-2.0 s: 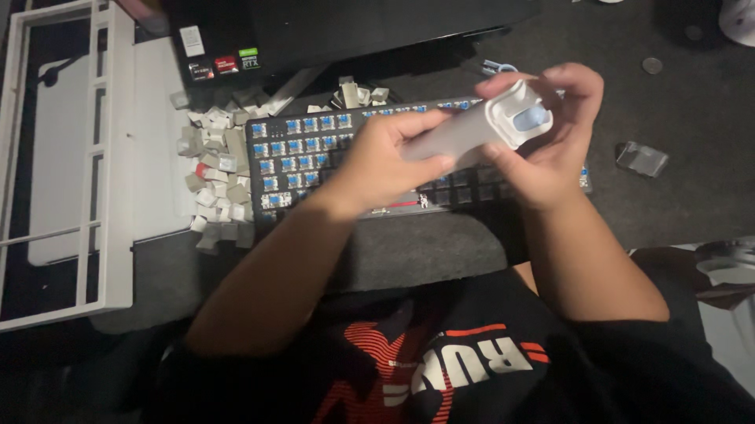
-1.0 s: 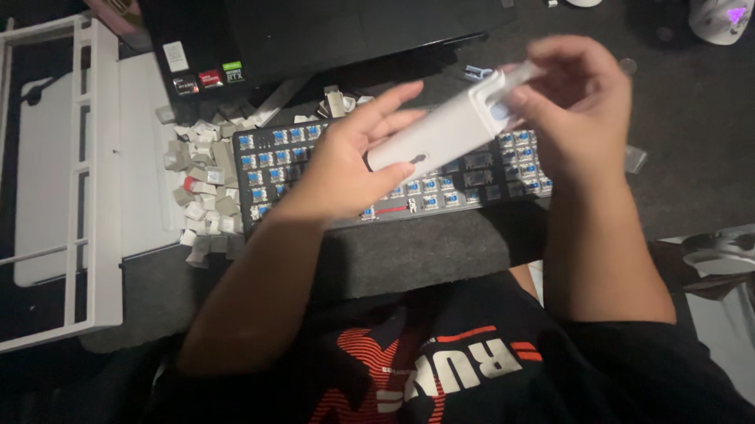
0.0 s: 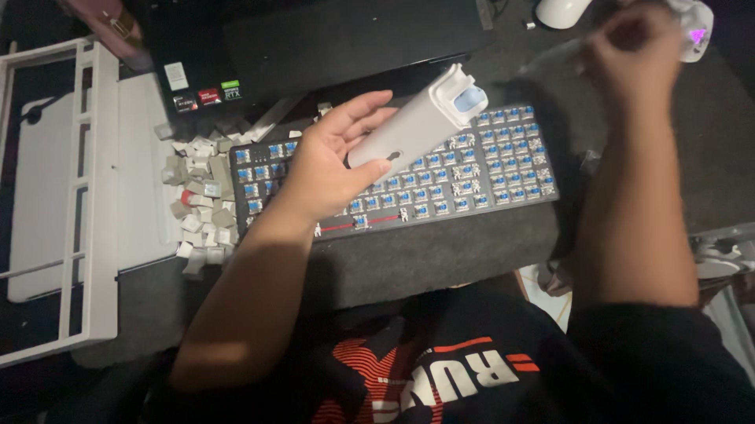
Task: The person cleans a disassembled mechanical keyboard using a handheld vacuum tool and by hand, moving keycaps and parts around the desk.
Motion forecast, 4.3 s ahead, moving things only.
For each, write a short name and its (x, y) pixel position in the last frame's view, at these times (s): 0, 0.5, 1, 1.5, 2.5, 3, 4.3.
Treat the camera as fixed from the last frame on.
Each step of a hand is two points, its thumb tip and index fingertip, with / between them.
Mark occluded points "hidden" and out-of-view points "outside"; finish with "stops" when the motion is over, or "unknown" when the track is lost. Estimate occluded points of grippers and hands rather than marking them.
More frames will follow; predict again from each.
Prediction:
white keyboard cleaning brush: (413, 127) (409, 117) (412, 123) (411, 124) (382, 105) (379, 105) (221, 140)
small clear spray bottle: (557, 55) hidden hidden hidden (510, 87) stops
light blue cleaning pen: (470, 100) (466, 88) (467, 100) (467, 111) (539, 72) (526, 78) (475, 98)
left hand: (389, 167)/(386, 97) (387, 152)/(395, 101) (385, 150)/(395, 104) (383, 152)/(392, 99) (359, 131)/(331, 58) (358, 132)/(335, 68) (195, 151)/(194, 136)
right hand: (595, 39)/(608, 28) (469, 114)/(478, 93) (461, 115)/(477, 99) (465, 118)/(477, 102) (570, 86)/(580, 69) (552, 93)/(556, 84) (219, 151)/(213, 119)

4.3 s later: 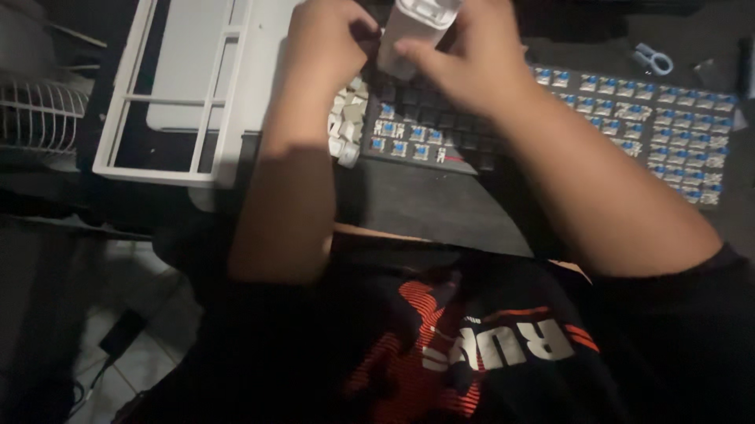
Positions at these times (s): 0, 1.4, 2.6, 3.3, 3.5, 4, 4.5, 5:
white keyboard cleaning brush: (415, 31) (413, 76) (460, 53) (407, 88) (410, 90) (401, 89) (371, 108) (407, 95)
left hand: (367, 37)/(373, 21) (373, 40)/(369, 47) (384, 58)/(399, 38) (380, 64)/(383, 57) (379, 67)/(391, 48) (379, 63)/(384, 48) (380, 66)/(388, 50) (374, 62)/(373, 53)
right hand: (409, 42)/(418, 3) (399, 85)/(401, 53) (441, 83)/(463, 24) (403, 131)/(413, 56) (397, 128)/(410, 59) (398, 149)/(398, 75) (391, 147)/(367, 84) (416, 140)/(404, 64)

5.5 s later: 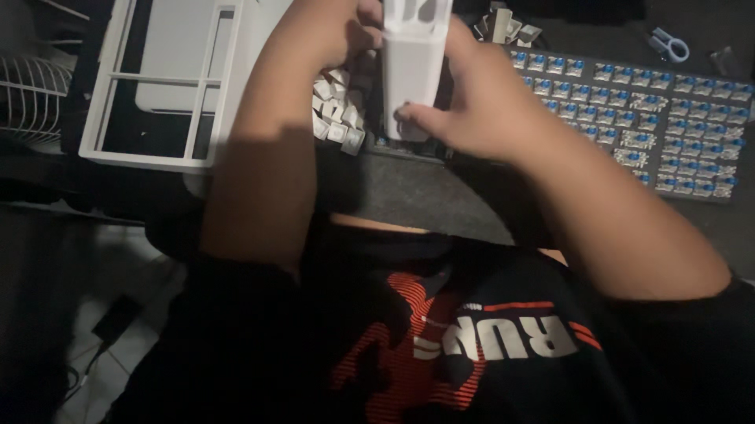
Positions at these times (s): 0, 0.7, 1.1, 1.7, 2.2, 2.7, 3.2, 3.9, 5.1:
white keyboard cleaning brush: (414, 65) (449, 38) (466, 21) (463, 39) (447, 34) (459, 42) (556, 63) (456, 143) (548, 7)
left hand: (375, 36)/(381, 27) (374, 32)/(390, 12) (389, 39)/(389, 10) (384, 41)/(388, 20) (386, 40)/(395, 23) (383, 38)/(393, 19) (392, 39)/(399, 22) (379, 38)/(387, 25) (389, 42)/(399, 23)
right hand: (404, 103)/(411, 15) (441, 61)/outside (452, 40)/outside (452, 87)/(458, 7) (458, 106)/(439, 27) (463, 106)/(458, 30) (559, 119)/(552, 58) (477, 175)/(460, 130) (517, 61)/outside

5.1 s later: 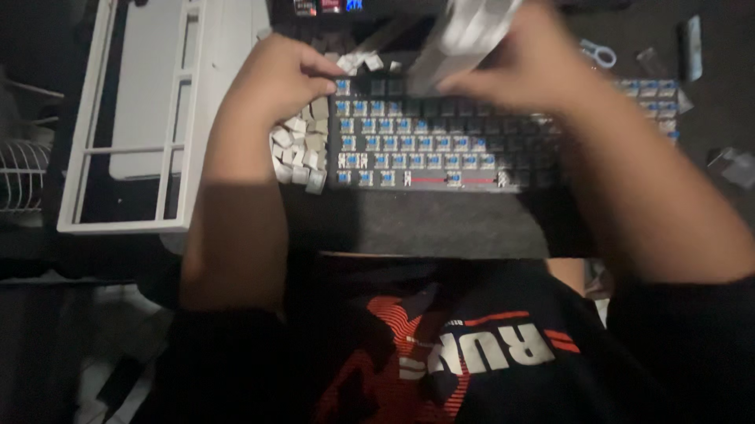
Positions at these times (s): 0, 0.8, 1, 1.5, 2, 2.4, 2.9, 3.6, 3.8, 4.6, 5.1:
white keyboard cleaning brush: (462, 41) (406, 30) (361, 53) (575, 32) (406, 31) (500, 49) (661, 56) (577, 76) (576, 81) (562, 142) (544, 141)
right hand: (446, 90)/(444, 37) (412, 74)/(392, 41) (371, 91)/(350, 53) (561, 79)/(551, 38) (403, 82)/(392, 36) (501, 98)/(486, 64) (598, 109)/(598, 78) (578, 101)/(585, 75) (562, 111)/(571, 77) (565, 187)/(553, 154) (557, 183)/(538, 152)

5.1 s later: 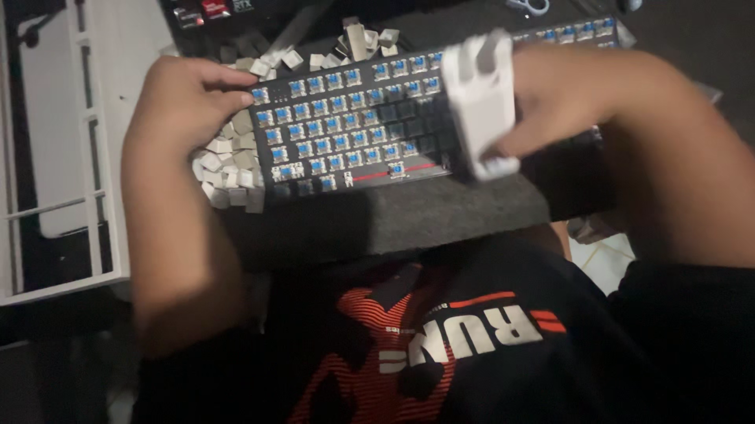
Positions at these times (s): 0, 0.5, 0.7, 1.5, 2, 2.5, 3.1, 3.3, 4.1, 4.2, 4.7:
white keyboard cleaning brush: (481, 106) (449, 110) (477, 63) (446, 74) (428, 96) (410, 52) (442, 77) (453, 71) (431, 92) (425, 134) (497, 53)
right hand: (502, 148)/(478, 118) (472, 161)/(453, 139) (478, 137)/(454, 117) (458, 122)/(433, 96) (455, 128)/(426, 101) (416, 88)/(406, 51) (454, 126)/(427, 99) (464, 145)/(436, 124) (443, 166)/(410, 141) (453, 173)/(425, 151) (502, 103)/(486, 81)

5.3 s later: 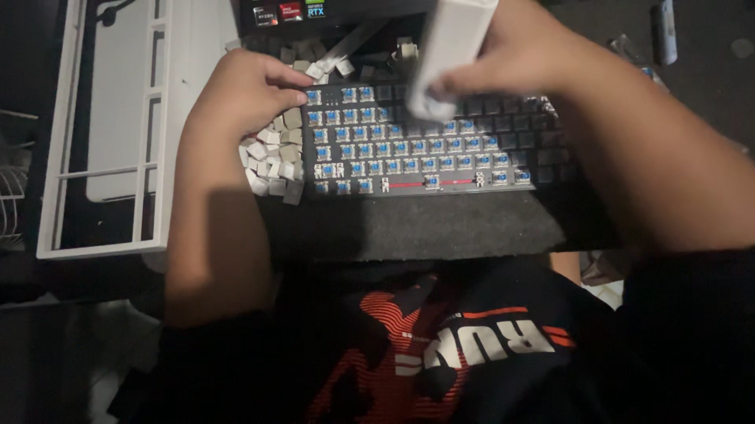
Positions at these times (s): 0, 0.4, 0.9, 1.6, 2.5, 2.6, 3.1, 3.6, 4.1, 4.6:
white keyboard cleaning brush: (451, 53) (464, 75) (592, 52) (585, 103) (650, 84) (652, 118) (642, 89) (659, 67) (654, 65) (693, 78)
right hand: (443, 90)/(432, 46) (489, 121)/(489, 96) (602, 75)/(600, 57) (586, 137)/(567, 109) (636, 118)/(626, 91) (642, 161)/(626, 129) (618, 115)/(624, 99) (625, 85)/(643, 74) (666, 58)/(670, 53) (691, 104)/(687, 93)

